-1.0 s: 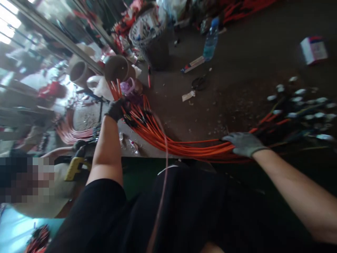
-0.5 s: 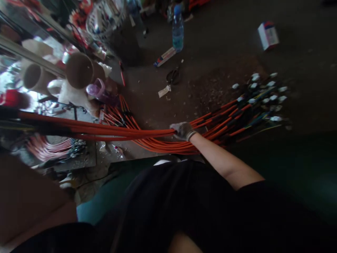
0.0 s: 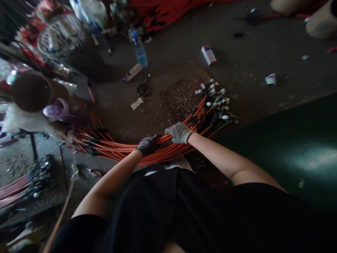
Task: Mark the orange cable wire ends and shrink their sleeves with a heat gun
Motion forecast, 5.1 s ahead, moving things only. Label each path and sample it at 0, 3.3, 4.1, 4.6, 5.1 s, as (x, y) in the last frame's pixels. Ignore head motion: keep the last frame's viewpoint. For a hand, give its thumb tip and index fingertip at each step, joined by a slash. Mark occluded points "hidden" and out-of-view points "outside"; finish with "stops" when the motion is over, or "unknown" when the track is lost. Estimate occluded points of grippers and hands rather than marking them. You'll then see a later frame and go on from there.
bundle of orange cables: (147, 148) (172, 147) (174, 148) stops
small crumpled white tube: (271, 79) hidden (229, 148) (221, 150) (228, 154)
left hand: (159, 146)/(157, 139) (238, 117)/(226, 119) (238, 153)/(225, 149) (232, 158)/(226, 157) (233, 155)/(224, 157)

